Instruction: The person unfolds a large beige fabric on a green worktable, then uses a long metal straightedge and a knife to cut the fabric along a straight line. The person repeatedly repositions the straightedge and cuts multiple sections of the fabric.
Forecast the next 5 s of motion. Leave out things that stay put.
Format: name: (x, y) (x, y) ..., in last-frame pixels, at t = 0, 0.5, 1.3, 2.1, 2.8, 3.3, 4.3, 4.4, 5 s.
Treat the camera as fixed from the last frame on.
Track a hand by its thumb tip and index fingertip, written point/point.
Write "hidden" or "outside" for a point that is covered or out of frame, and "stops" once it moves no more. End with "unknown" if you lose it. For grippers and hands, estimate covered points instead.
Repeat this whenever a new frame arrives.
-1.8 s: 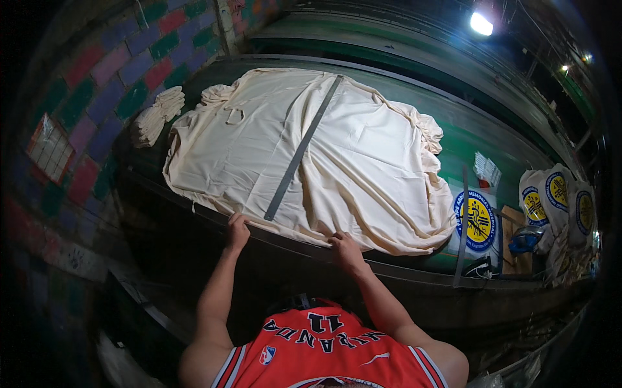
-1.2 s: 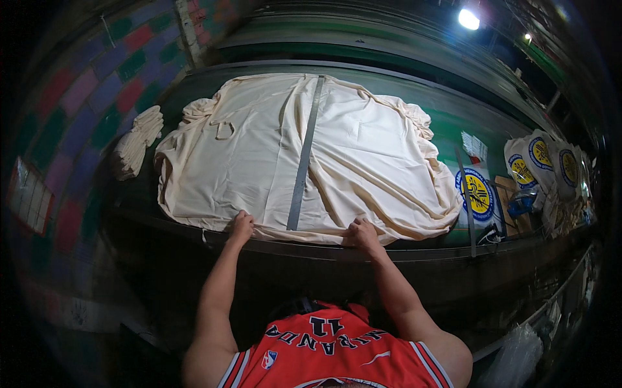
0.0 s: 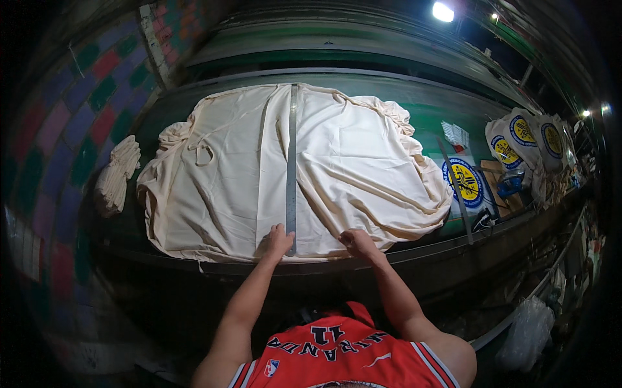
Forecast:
long steel ruler: (292, 167) (294, 164) (320, 167) (316, 165) (283, 153) (281, 154) (292, 146) (295, 144) (291, 157)
thin beige fabric strip: (208, 144) (208, 144) (208, 144) (208, 144) (207, 135) (211, 132) (212, 149) (217, 147) (245, 141)
left hand: (291, 234)/(283, 229) (298, 227)/(285, 220) (315, 247)/(309, 239) (223, 194)/(224, 193) (217, 169)/(215, 165) (184, 189)/(191, 191) (184, 201)/(186, 201) (191, 201)/(192, 200) (212, 199)/(213, 196)
right hand: (340, 240)/(343, 239) (328, 238)/(328, 237) (337, 217)/(337, 226) (324, 239)/(324, 244) (285, 229)/(286, 235) (282, 218)/(282, 219) (294, 194)/(295, 196) (297, 190)/(298, 191) (303, 218)/(303, 218)

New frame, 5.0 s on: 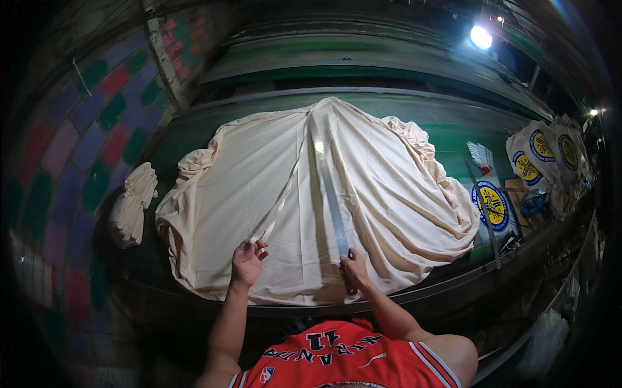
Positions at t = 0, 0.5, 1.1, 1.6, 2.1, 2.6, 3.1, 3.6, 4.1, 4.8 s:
long steel ruler: (330, 194) (311, 173) (302, 163) (308, 171) (307, 173) (308, 176) (308, 176) (308, 176) (311, 174) (307, 170)
thin beige fabric strip: (289, 184) (271, 170) (281, 174) (285, 181) (284, 202) stops
left hand: (251, 246)/(252, 243) (252, 226)/(255, 222) (269, 224)/(277, 226) (272, 252)/(272, 244) (275, 287)/(271, 271) (247, 291)/(249, 287) (246, 292)/(248, 290) (250, 301)/(243, 296) (323, 259)/(317, 255) (316, 237)/(305, 237)
right hand: (342, 255)/(342, 255) (321, 221)/(321, 224) (307, 210)/(307, 211) (317, 219)/(317, 221) (317, 216)/(320, 217) (360, 288)/(357, 283) (382, 289)/(375, 287) (381, 281)/(381, 281) (422, 244)/(422, 244) (436, 226)/(433, 227)

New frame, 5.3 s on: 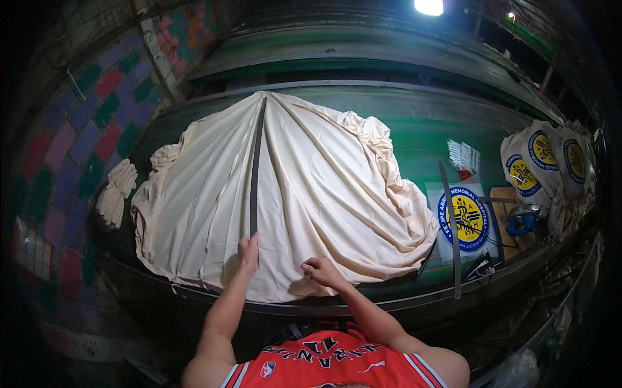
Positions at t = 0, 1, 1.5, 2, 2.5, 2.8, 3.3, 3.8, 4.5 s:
large beige fabric sheet: (280, 196) (280, 196) (280, 195) (275, 194) (271, 195) (271, 195) (271, 195) (266, 192) (272, 193)
long steel ruler: (255, 175) (280, 200) (310, 179) (323, 167) (331, 178) (308, 186) (220, 208) (202, 205) (194, 185)
left hand: (257, 235)/(256, 244) (256, 289)/(253, 293) (289, 254)/(287, 258) (312, 235)/(310, 242) (312, 249)/(314, 249) (261, 253)/(265, 256) (199, 275)/(204, 276) (174, 284)/(178, 284) (153, 246)/(154, 246)
right hand: (303, 265)/(302, 268) (257, 272)/(262, 269) (289, 249)/(290, 248) (311, 226)/(311, 228) (321, 233)/(321, 234) (292, 253)/(295, 259) (224, 275)/(228, 279) (206, 256)/(210, 260) (194, 227)/(196, 232)

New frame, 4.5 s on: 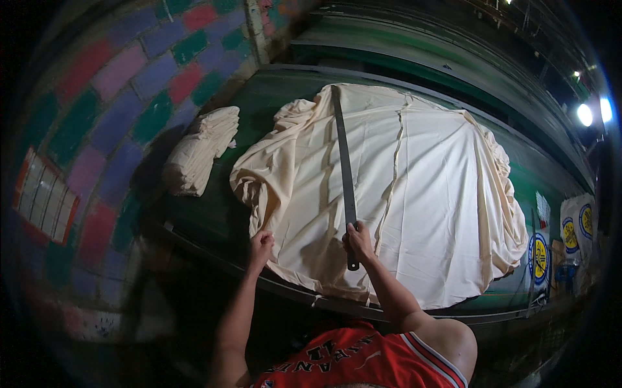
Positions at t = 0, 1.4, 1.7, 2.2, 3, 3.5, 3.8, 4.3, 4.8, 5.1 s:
large beige fabric sheet: (384, 192) (379, 190) (379, 189) (381, 184) (398, 191) (397, 192) (400, 193) stops
long steel ruler: (346, 170) (316, 144) (316, 144) (355, 173) (444, 198) (451, 167) (450, 179) (416, 184) (408, 152) (402, 164)
left hand: (273, 236)/(272, 235) (261, 263)/(263, 259) (263, 266)/(264, 259) (301, 271)/(308, 264) (381, 294)/(387, 289) (383, 310)/(385, 308) (384, 309)/(389, 306) (382, 307)/(386, 304) (390, 308)/(400, 298) (379, 302)/(390, 297)
right hand: (349, 224)/(350, 229) (313, 185)/(313, 189) (313, 188)/(311, 194) (344, 231)/(341, 239) (431, 244)/(426, 250) (443, 200)/(439, 205) (440, 219)/(436, 224) (407, 239)/(403, 244) (402, 188)/(398, 193) (395, 207)/(392, 212)

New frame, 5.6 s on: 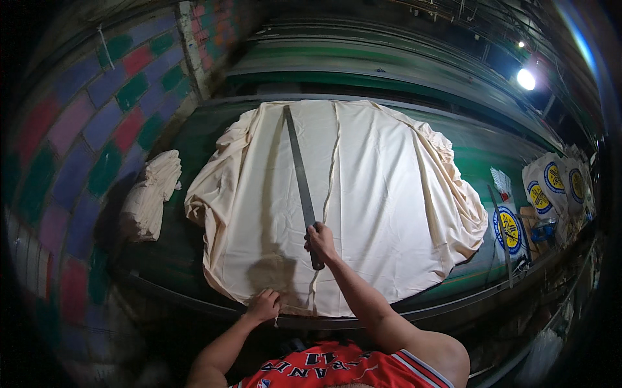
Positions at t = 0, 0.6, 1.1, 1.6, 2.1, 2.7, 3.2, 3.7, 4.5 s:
large beige fabric sheet: (330, 204) (328, 204) (329, 205) (334, 205) (349, 204) (355, 207) (349, 206) (340, 206) (336, 202)
long steel ruler: (302, 182) (293, 161) (327, 200) (363, 203) (378, 198) (430, 213) (435, 208) (406, 214) (399, 172)
left hand: (280, 302)/(280, 297) (283, 307)/(281, 295) (281, 304)/(278, 298) (302, 294)/(304, 290) (368, 302)/(367, 300) (385, 307)/(379, 300) (417, 292)/(423, 287) (386, 313)/(390, 309) (351, 312)/(351, 309)
right hand: (310, 226)/(309, 232) (298, 193)/(297, 199) (334, 259)/(332, 262) (359, 257)/(361, 258) (378, 260)/(387, 241) (420, 266)/(428, 255) (429, 248)/(430, 238) (395, 268)/(406, 257) (395, 205)/(404, 199)

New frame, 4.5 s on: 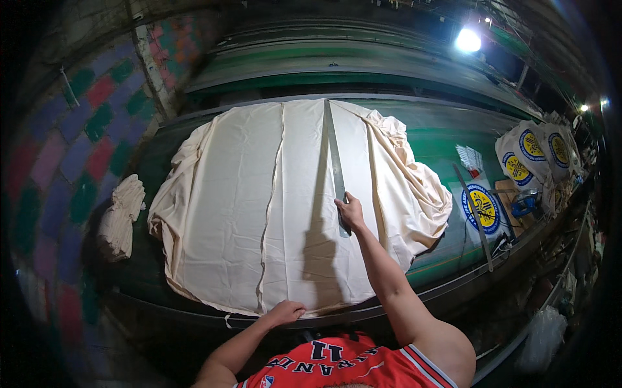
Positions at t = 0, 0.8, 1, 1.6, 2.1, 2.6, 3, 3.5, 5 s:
long steel ruler: (336, 165) (349, 191) (348, 195) (300, 201) (265, 197) (262, 199) (280, 205) (298, 168) (313, 200)
left hand: (304, 312)/(305, 309) (305, 310)/(301, 310) (292, 299)/(289, 297) (220, 283)/(216, 276) (222, 297)/(218, 286) stops
right hand: (335, 200)/(347, 192) (355, 246)/(361, 235) (352, 250)/(359, 237) (302, 256)/(311, 241) (269, 257)/(276, 238) (266, 256)/(274, 241) (286, 261)/(294, 249) (302, 202)/(308, 205) (316, 249)/(322, 240)

